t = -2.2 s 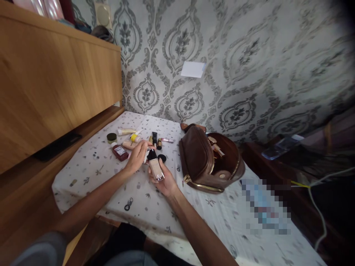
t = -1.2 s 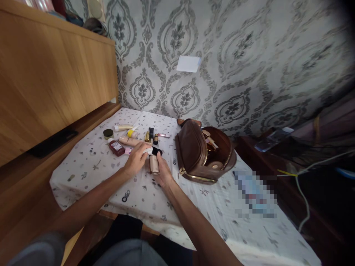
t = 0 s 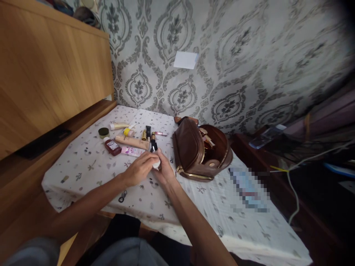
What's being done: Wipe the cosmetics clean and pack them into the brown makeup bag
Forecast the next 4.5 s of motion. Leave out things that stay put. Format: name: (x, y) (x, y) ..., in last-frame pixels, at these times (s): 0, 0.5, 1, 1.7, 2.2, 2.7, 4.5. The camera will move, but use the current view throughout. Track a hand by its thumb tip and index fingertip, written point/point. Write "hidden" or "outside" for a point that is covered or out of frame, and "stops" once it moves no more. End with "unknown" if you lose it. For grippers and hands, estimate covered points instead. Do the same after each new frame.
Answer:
beige foundation bottle with black cap: (155, 153) (151, 161) (160, 154) (150, 160) (160, 152) (153, 162) (233, 138)
white wipe: (156, 163) (143, 148) (158, 168) (142, 147) (155, 164) (147, 152) (151, 164)
left hand: (153, 163)/(162, 162) (142, 148)/(147, 143) (154, 165)/(161, 165) (142, 148)/(144, 143) (152, 163)/(159, 162) (146, 152)/(149, 149) (154, 159)/(155, 157)
right hand: (157, 148)/(155, 154) (151, 151)/(149, 155) (161, 146)/(157, 151) (150, 152)/(151, 154) (160, 148)/(159, 150) (152, 151)/(151, 153) (231, 142)/(243, 130)

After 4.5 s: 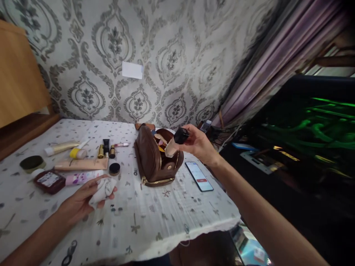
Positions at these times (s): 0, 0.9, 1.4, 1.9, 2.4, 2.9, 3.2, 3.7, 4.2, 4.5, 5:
white wipe: (103, 191) (107, 193) (108, 197) (109, 195) (112, 194) (43, 170) (25, 171) (15, 172) (87, 174) (78, 174) (84, 164)
dark red bottle with white cap: (49, 181) (49, 181) (49, 181) (49, 181) (49, 181) (49, 181) (46, 180) (60, 170) (94, 184) (94, 182) (96, 177)
left hand: (105, 185)/(109, 179) (107, 187)/(112, 182) (107, 191)/(113, 189) (112, 188)/(116, 186) (115, 199)/(118, 195) (43, 172)/(50, 165) (29, 171)/(33, 167) (19, 165)/(24, 163) (82, 168)/(87, 170) (81, 157)/(76, 174) (89, 160)/(86, 167)
right hand: (174, 147)/(181, 134) (172, 154)/(162, 141) (172, 151)/(167, 149) (173, 153)/(165, 147) (151, 159)/(156, 165) (93, 198)/(100, 204) (38, 194)/(52, 178) (45, 181)/(54, 164) (85, 195)/(90, 178) (85, 197)/(89, 174) (90, 188)/(96, 172)

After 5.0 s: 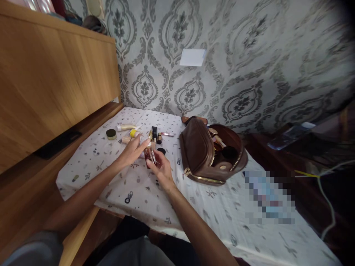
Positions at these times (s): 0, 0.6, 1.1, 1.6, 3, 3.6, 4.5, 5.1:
white wipe: (144, 141) (141, 141) (148, 147) (143, 145) (144, 152) (162, 165) (152, 158) (151, 155)
dark red bottle with white cap: (150, 154) (151, 153) (153, 154) (152, 154) (156, 156) (162, 154) stops
left hand: (148, 138)/(145, 144) (146, 140)/(147, 134) (150, 146)/(155, 144) (147, 145)/(150, 143) (146, 152)/(149, 148) (158, 171)/(166, 170) (154, 159)/(158, 158) (153, 154)/(157, 153)
right hand: (147, 160)/(150, 150) (155, 153)/(151, 151) (155, 153)/(153, 149) (157, 152)/(152, 152) (159, 151)/(155, 152) (167, 149)/(162, 150) stops

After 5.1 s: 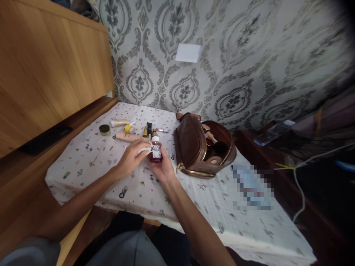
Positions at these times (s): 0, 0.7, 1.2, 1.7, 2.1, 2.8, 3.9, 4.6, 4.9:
white wipe: (146, 150) (145, 153) (145, 156) (149, 162) (155, 163) (142, 150) (193, 176) hidden hidden
dark red bottle with white cap: (156, 150) (156, 151) (160, 150) (162, 154) (162, 157) (192, 151) hidden hidden hidden
left hand: (148, 149)/(152, 148) (148, 152)/(151, 150) (149, 155)/(149, 152) (153, 161)/(154, 160) (157, 164)/(159, 163) (149, 148)/(148, 146) (191, 175)/(208, 158) unknown
right hand: (159, 143)/(156, 144) (159, 146)/(158, 146) (160, 148)/(164, 143) (171, 143)/(166, 146) (168, 143)/(161, 149) (199, 144)/(196, 139) (223, 156)/(225, 160) (214, 165)/(214, 167) (217, 164)/(211, 162)

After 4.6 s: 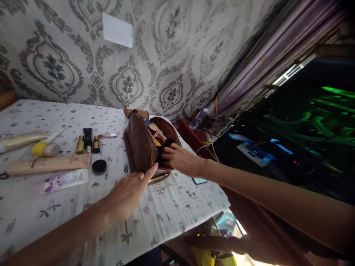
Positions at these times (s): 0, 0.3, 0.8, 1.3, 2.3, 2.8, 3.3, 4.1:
white wipe: hidden hidden hidden hidden (76, 193) (5, 167) (10, 166) (15, 168)
black cosmetic tube: (88, 138) (88, 138) (88, 138) (88, 138) (88, 138) (88, 138) (88, 138) (85, 125)
right hand: (166, 166)/(167, 167) (168, 165)/(164, 163) (169, 168)/(172, 170) (177, 174)/(170, 170) (128, 192)/(119, 191) (99, 174)/(95, 162) (92, 149)/(91, 146) (83, 137)/(86, 136)

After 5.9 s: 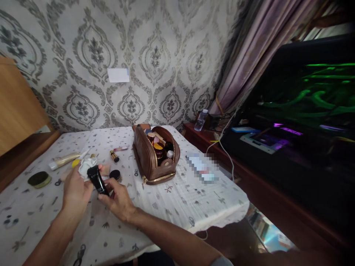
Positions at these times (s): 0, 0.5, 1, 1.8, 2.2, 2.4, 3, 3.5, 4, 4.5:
white wipe: (87, 167) (92, 175) (97, 178) (88, 202) (91, 202) (95, 201) (108, 199) (147, 172) (146, 167) (147, 166)
black cosmetic tube: (99, 183) (101, 176) (98, 172) (106, 181) (99, 190) (97, 194) (113, 193) (180, 148) (172, 141) hidden
left hand: (87, 161)/(90, 161) (91, 165)/(94, 161) (102, 174)/(103, 170) (90, 203)/(92, 201) (91, 203)/(94, 196) (95, 202)/(97, 196) (116, 199)/(119, 193) (141, 172)/(153, 166) (139, 165)/(154, 155) (143, 165)/(155, 155)
right hand: (97, 198)/(99, 187) (99, 193)/(102, 183) (99, 194)/(99, 181) (119, 170)/(122, 175) (107, 179)/(110, 177) (98, 188)/(107, 186) (116, 187)/(117, 195) (202, 138)/(199, 151) (176, 132)/(176, 142) (155, 139)/(156, 145)

